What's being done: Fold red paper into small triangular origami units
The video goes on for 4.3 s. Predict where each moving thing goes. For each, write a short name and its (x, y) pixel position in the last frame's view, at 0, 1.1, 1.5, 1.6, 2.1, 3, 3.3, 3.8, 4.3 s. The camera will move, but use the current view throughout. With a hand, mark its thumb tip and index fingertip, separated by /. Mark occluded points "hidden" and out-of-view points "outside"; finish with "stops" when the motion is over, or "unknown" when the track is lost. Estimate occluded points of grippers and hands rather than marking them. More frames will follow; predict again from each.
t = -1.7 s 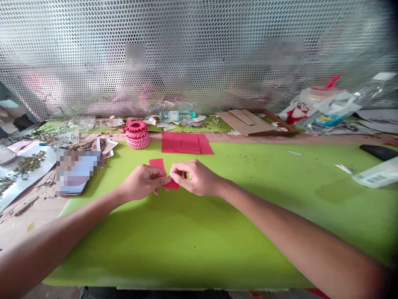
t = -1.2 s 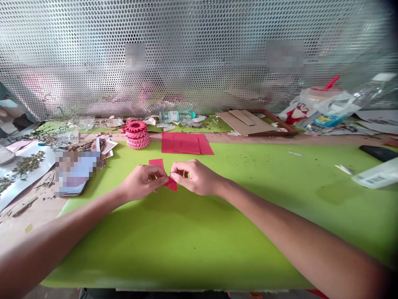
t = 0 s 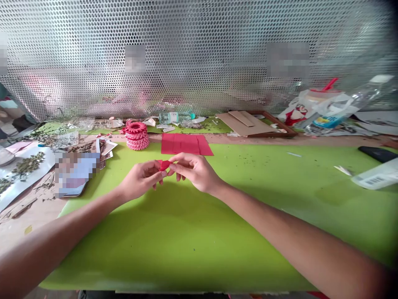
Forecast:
small folded red paper: (164, 165) (168, 175) (166, 175) (166, 174) (166, 172) (165, 170) (165, 170) (164, 175) (163, 178)
left hand: (169, 173)/(167, 175) (167, 171)/(167, 181) (168, 171)/(163, 179) (168, 170)/(163, 180) (167, 168)/(164, 172) (160, 166)/(159, 170) (160, 166)/(160, 170) (159, 171)/(159, 173) (159, 174)/(160, 174)
right hand: (168, 167)/(166, 165) (168, 168)/(171, 178) (166, 174)/(169, 179) (166, 175)/(168, 179) (168, 173)/(167, 178) (174, 177)/(169, 174) (168, 182)/(166, 176) (169, 188)/(167, 182) (168, 189)/(167, 184)

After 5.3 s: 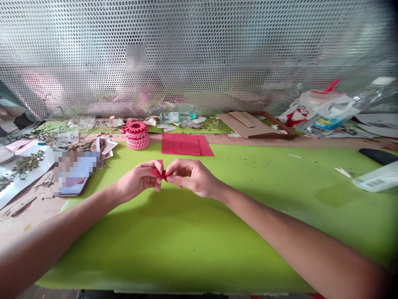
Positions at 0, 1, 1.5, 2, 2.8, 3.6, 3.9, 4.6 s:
small folded red paper: (162, 174) (166, 163) (167, 163) (167, 173) (167, 172) (163, 167) stops
left hand: (160, 174)/(160, 174) (167, 166)/(161, 179) (169, 171)/(164, 183) (170, 177)/(164, 191) (163, 182)/(167, 168) (159, 169)/(158, 173) (159, 170)/(161, 170) (160, 171)/(163, 173)
right hand: (166, 181)/(166, 177) (167, 172)/(162, 175) (168, 172)/(168, 179) (168, 170)/(174, 183) (168, 171)/(173, 182) (172, 164)/(172, 170) (169, 168)/(172, 177) (173, 168)/(170, 173)

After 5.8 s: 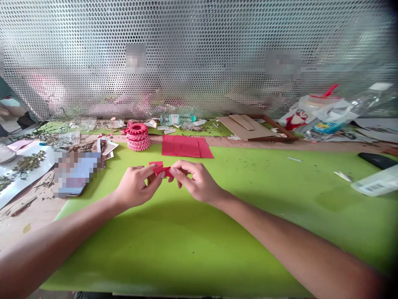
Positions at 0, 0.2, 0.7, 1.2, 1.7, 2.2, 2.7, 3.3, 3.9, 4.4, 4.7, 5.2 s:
left hand: (162, 172)/(162, 178) (162, 175)/(161, 180) (157, 164)/(170, 170) (170, 172)/(161, 175) (169, 176)/(166, 168) (166, 173)/(164, 182) (164, 172)/(167, 172) (164, 173)/(159, 179) (164, 179)/(156, 185) stops
right hand: (171, 170)/(171, 179) (170, 172)/(171, 180) (174, 167)/(172, 174) (170, 172)/(168, 178) (168, 175)/(170, 184) (168, 173)/(169, 182) (167, 172)/(166, 180) (168, 176)/(170, 186) (162, 181)/(170, 188) stops

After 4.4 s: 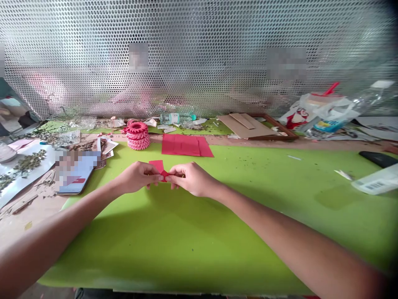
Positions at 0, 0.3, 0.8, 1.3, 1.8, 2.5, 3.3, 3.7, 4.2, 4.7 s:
left hand: (165, 179)/(157, 184) (166, 180)/(158, 184) (165, 180)/(157, 184) (164, 181)/(157, 183) (165, 180)/(160, 185) (168, 180)/(161, 186) (165, 181)/(162, 185) (164, 181)/(162, 185) (164, 183)/(162, 187) (166, 182)/(166, 168)

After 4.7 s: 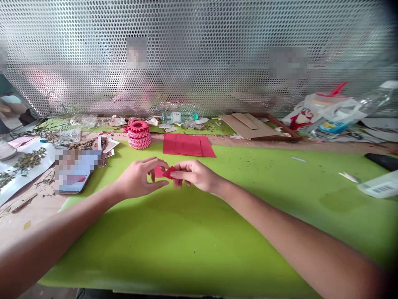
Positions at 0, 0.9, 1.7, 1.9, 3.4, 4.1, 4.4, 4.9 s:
left hand: (168, 182)/(168, 168) (166, 173)/(167, 169) (166, 173)/(166, 171) (167, 174)/(166, 174) (166, 172)/(166, 179) (170, 172)/(167, 182) (170, 170)/(166, 181) (171, 166)/(170, 178)
right hand: (168, 175)/(170, 179) (170, 170)/(172, 175) (167, 173)/(169, 177) (167, 174)/(171, 178) (168, 172)/(170, 178) (168, 171)/(173, 179) (169, 169)/(172, 170) (173, 173)/(170, 173)

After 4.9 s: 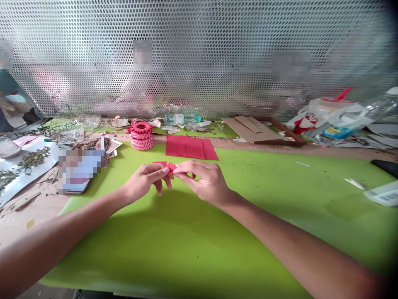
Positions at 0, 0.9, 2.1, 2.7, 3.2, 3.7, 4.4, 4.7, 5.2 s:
small folded red paper: (170, 168) (169, 169) (171, 175) (173, 175) (173, 172) (171, 176) (175, 180) (176, 179) (173, 169)
left hand: (174, 169)/(173, 180) (170, 173)/(168, 181) (171, 178)/(165, 191) (176, 181)/(173, 188) (170, 177)/(166, 175) (168, 177)/(163, 180) (172, 181)/(167, 191) (174, 181)/(171, 189) (173, 172)/(168, 185)
right hand: (176, 175)/(172, 175) (172, 170)/(172, 167) (174, 178)/(176, 185) (174, 170)/(178, 182) (174, 170)/(179, 181) (172, 173)/(177, 184) (173, 173)/(178, 184) stops

